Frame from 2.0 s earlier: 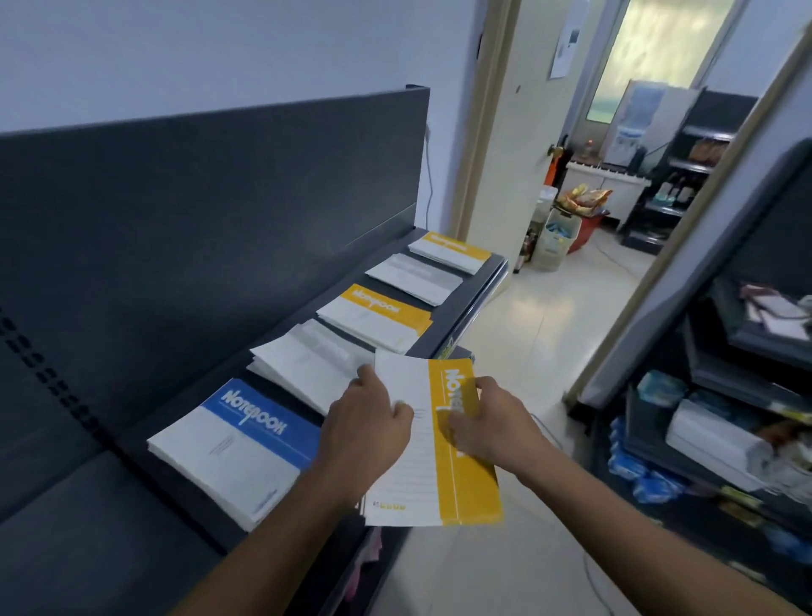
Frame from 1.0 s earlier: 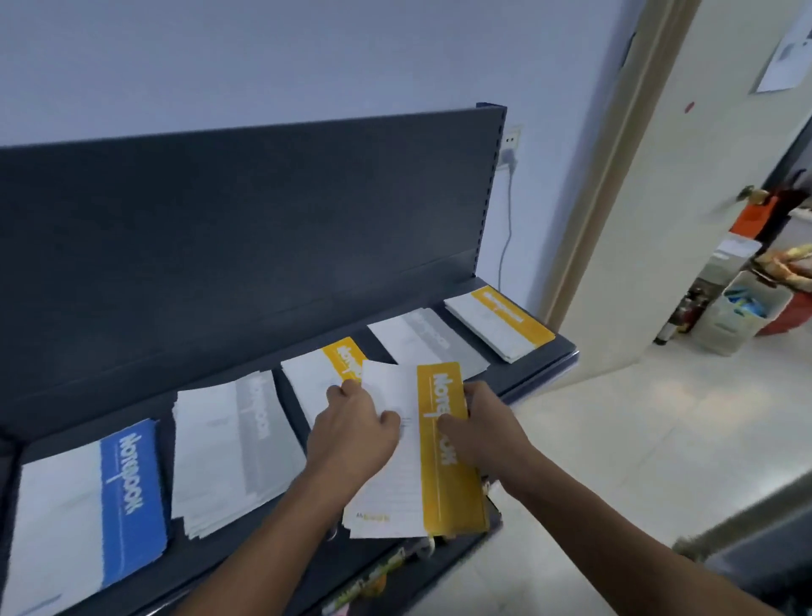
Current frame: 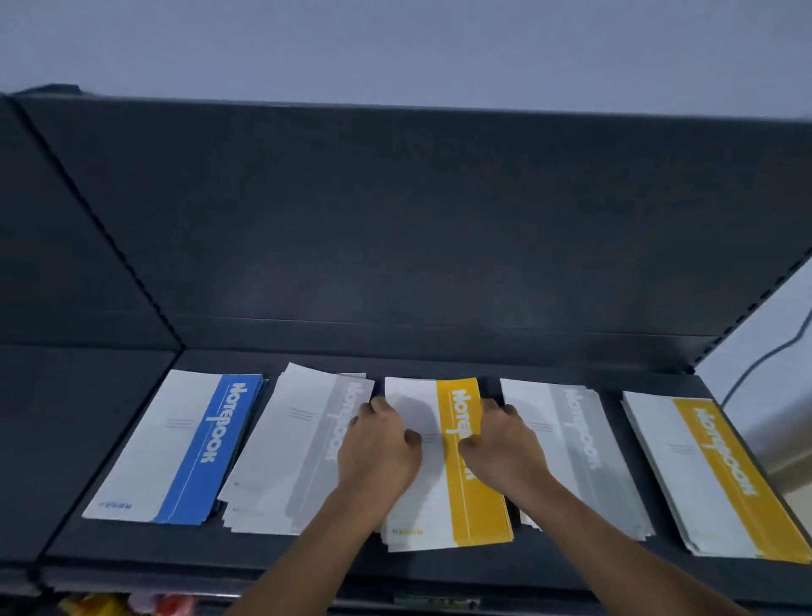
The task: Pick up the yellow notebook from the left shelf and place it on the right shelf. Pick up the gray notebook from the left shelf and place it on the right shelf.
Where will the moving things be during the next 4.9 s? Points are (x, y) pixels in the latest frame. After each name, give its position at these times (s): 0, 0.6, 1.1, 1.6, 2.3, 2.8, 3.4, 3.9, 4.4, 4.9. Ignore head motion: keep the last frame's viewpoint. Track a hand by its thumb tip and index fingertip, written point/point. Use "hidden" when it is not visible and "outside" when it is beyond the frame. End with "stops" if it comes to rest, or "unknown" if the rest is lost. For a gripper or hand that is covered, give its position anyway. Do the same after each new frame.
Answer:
left hand: (407, 424)/(385, 403) (416, 428)/(388, 385) (321, 443)/(294, 406) outside outside outside outside outside outside outside
right hand: (467, 438)/(473, 424) (464, 418)/(476, 395) (368, 439)/(368, 423) (2, 522)/(22, 496) outside outside outside outside outside outside

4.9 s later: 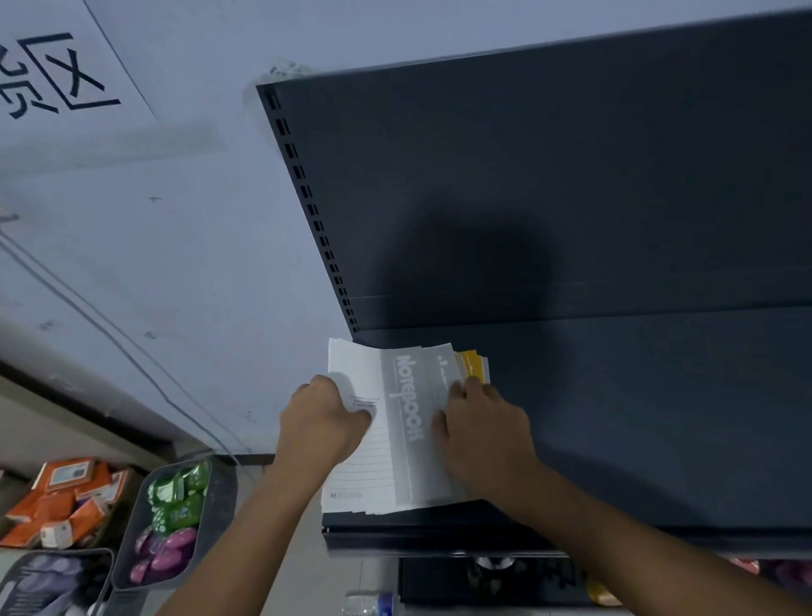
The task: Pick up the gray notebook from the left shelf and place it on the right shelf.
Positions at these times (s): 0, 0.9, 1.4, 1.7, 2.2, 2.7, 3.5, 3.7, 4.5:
gray and white notebook: (393, 425) (377, 425) (504, 421) (668, 451) outside outside outside outside outside
left hand: (369, 404)/(342, 402) (347, 390)/(329, 389) (470, 385)/(462, 352) (636, 401)/(623, 364) outside outside outside outside outside
right hand: (442, 406)/(454, 396) (412, 402)/(422, 401) (543, 408)/(561, 399) (726, 444)/(752, 436) outside outside outside outside outside

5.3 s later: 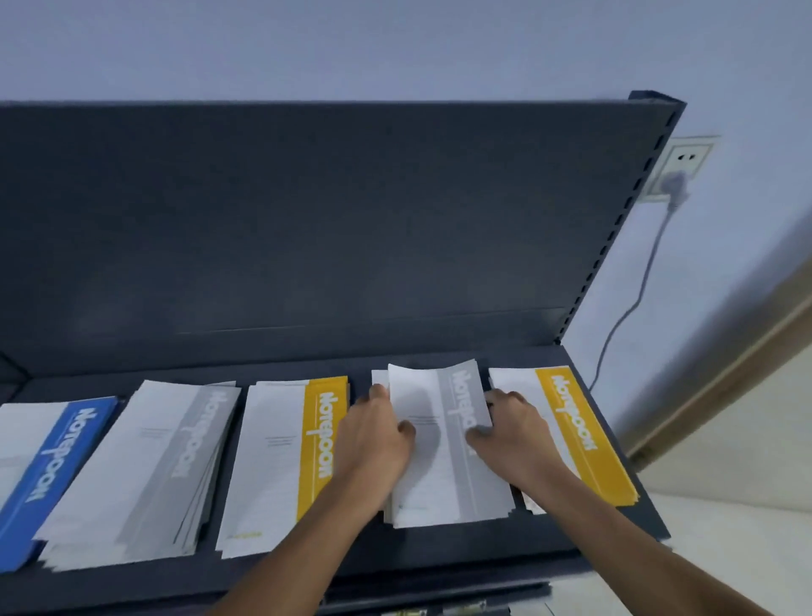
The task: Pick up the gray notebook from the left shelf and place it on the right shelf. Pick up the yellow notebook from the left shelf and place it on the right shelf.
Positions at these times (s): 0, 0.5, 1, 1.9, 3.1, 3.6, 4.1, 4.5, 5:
gray and white notebook: (444, 442) (435, 444) (408, 433) stops
left hand: (403, 413)/(390, 398) (405, 434)/(387, 401) (387, 428)/(380, 401) outside outside outside outside outside outside
right hand: (478, 427)/(475, 413) (465, 433)/(470, 413) (437, 413)/(437, 392) outside outside outside outside outside outside

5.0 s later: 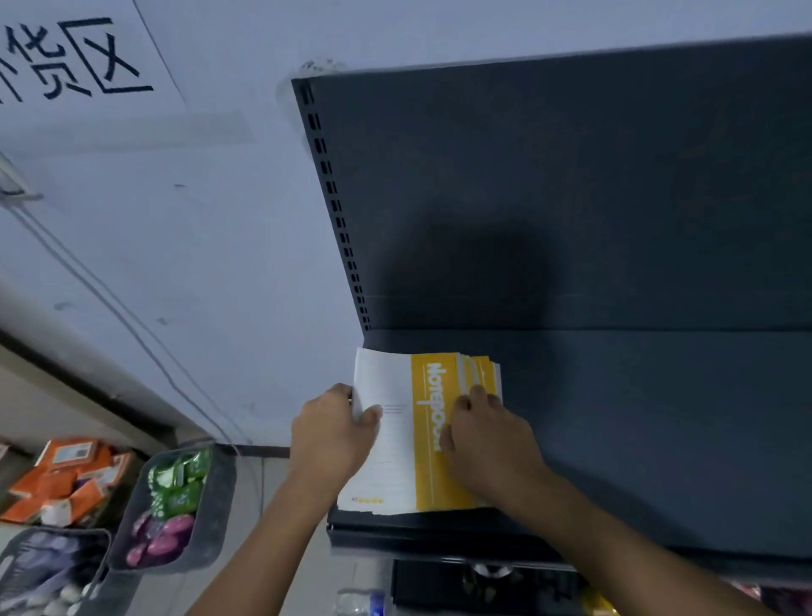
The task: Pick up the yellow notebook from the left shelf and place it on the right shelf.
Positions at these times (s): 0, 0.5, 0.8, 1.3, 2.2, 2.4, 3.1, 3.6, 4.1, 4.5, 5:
yellow and white notebook: (406, 432) (391, 435) (379, 434) (386, 409) outside outside outside outside outside outside outside
left hand: (374, 399)/(358, 405) (351, 410)/(338, 425) (346, 399)/(331, 404) (348, 371)/(342, 355) (805, 440)/(778, 372) outside outside outside outside outside outside
right hand: (446, 419)/(459, 409) (434, 420)/(454, 397) (433, 415)/(457, 399) (434, 386)/(449, 377) outside outside outside outside unknown

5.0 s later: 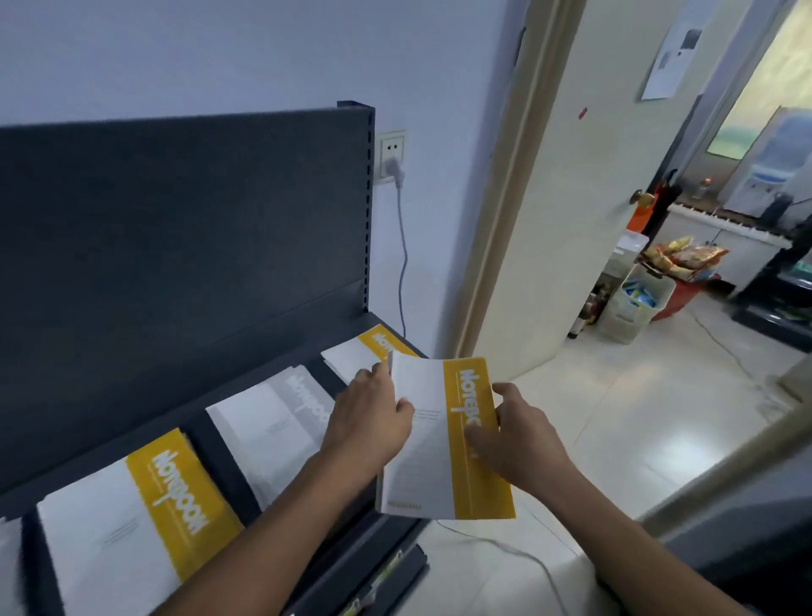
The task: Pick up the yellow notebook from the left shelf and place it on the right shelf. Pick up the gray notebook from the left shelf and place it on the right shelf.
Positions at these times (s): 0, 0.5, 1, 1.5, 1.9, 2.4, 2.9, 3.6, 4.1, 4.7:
yellow and white notebook: (443, 436) (402, 384) (393, 378) (395, 379) (391, 368) stops
left hand: (401, 390)/(390, 376) (372, 365)/(350, 344) (379, 368)/(349, 346) (382, 373)/(349, 350) (350, 383)/(318, 359) outside unknown
right hand: (471, 417)/(489, 383) (424, 348)/(419, 327) (415, 351)/(412, 334) (407, 360)/(410, 338) (370, 351)/(360, 331) (121, 553)/(89, 538) unknown

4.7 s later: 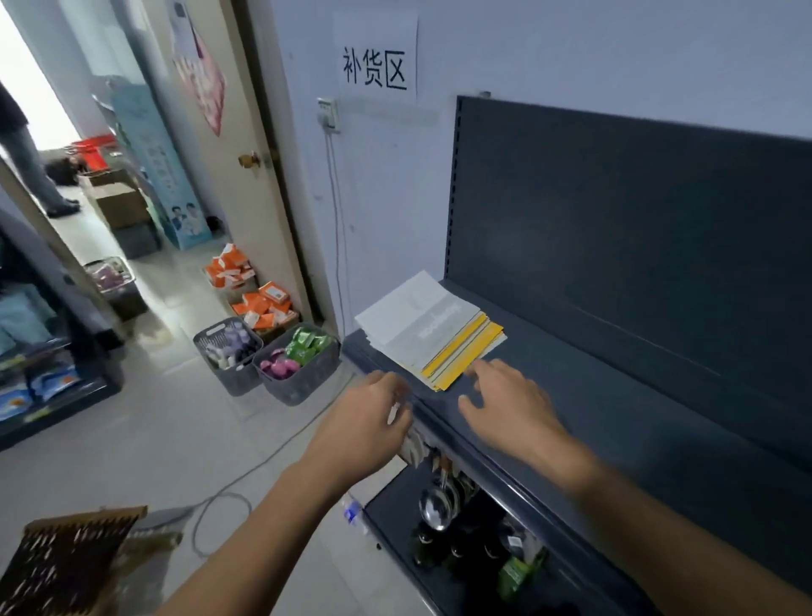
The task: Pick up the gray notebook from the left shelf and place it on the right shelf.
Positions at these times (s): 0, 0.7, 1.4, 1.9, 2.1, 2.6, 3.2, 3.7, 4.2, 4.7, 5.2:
gray and white notebook: (416, 320) (416, 320) (407, 314) (406, 314) (403, 313) (411, 301) (516, 376) outside outside hidden hidden
left hand: (410, 400)/(414, 392) (428, 299)/(434, 289) (400, 296)/(403, 284) (403, 296)/(400, 292) (402, 295)/(401, 290) (408, 272)/(416, 262) (526, 344)/(545, 301) outside outside unknown
right hand: (461, 389)/(466, 373) (463, 326)/(472, 321) (431, 321)/(435, 321) (425, 324)/(434, 324) (420, 317)/(434, 314) (435, 304)/(463, 296) (547, 384)/(573, 393) outside outside unknown

